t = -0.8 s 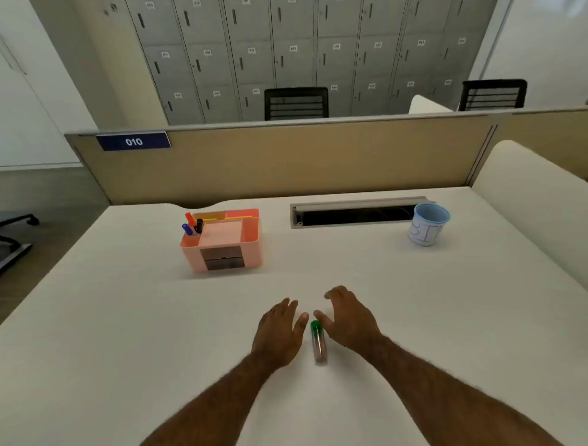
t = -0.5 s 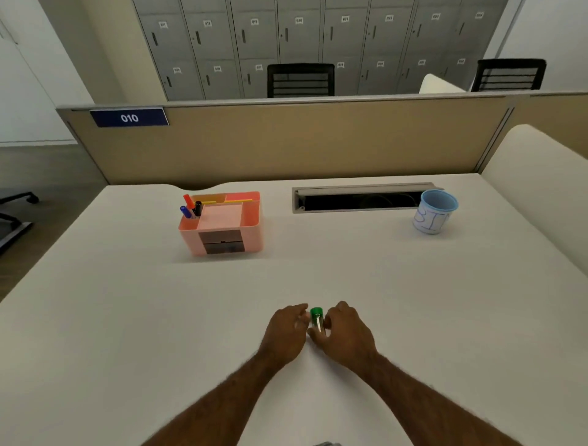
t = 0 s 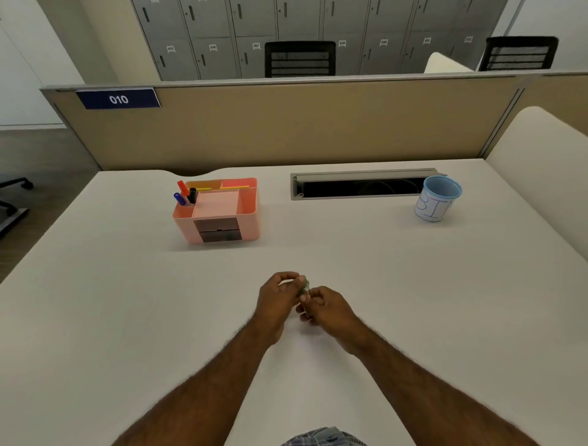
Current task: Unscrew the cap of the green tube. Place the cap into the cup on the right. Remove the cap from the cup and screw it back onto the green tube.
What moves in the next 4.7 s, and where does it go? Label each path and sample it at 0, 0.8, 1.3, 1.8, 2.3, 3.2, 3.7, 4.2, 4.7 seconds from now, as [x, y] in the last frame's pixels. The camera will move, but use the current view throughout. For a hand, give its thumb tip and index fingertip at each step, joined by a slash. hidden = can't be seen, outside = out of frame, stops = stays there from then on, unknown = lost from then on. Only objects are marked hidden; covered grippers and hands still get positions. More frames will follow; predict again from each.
clear plastic tube: [306, 294] [299, 288] [300, 281] [334, 248] [428, 182] [449, 183] [440, 164] [333, 222] [307, 264]
green screw cap: [304, 282] [291, 270] [292, 271] [293, 271] [287, 261] [287, 264] [287, 262] [290, 257] [294, 254]
left hand: [302, 279]/[301, 278] [298, 265]/[294, 265] [296, 263]/[293, 261] [292, 259]/[290, 264] [287, 253]/[286, 256] [285, 253]/[284, 257] [286, 254]/[285, 258] [288, 248]/[288, 250] [292, 246]/[292, 247]
right hand: [301, 294]/[301, 300] [297, 285]/[291, 292] [296, 284]/[293, 287] [333, 258]/[329, 251] [429, 185]/[431, 181] [450, 189]/[454, 177] [439, 164]/[443, 168] [336, 229]/[333, 226] [309, 267]/[309, 261]

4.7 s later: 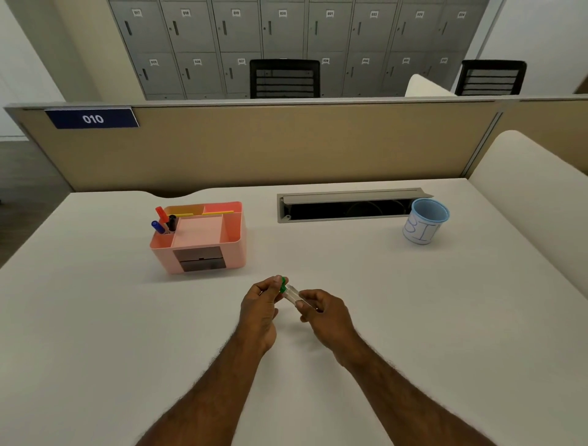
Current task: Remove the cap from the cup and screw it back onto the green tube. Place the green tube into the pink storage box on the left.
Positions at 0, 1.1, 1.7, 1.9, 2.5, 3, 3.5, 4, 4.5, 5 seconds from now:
clear plastic tube: [296, 298] [293, 289] [290, 288] [285, 287] [289, 285] [294, 278] [298, 279] [300, 278] [304, 274] [271, 296]
green screw cap: [282, 286] [281, 269] [279, 269] [277, 275] [281, 277] [281, 265] [284, 260] [290, 267] [292, 263] [270, 273]
left hand: [280, 278]/[279, 279] [274, 270]/[281, 265] [273, 260]/[279, 266] [278, 257]/[274, 267] [277, 258]/[275, 271] [274, 261]/[278, 256] [277, 259]/[281, 253] [284, 257]/[285, 256] [286, 256]/[288, 254] [263, 272]/[267, 264]
right hand: [298, 302]/[298, 294] [299, 286]/[282, 291] [297, 283]/[275, 292] [291, 287]/[282, 288] [291, 295]/[292, 278] [293, 277]/[293, 273] [305, 271]/[279, 284] [289, 275]/[297, 277] [292, 266]/[293, 275] [266, 283]/[264, 287]

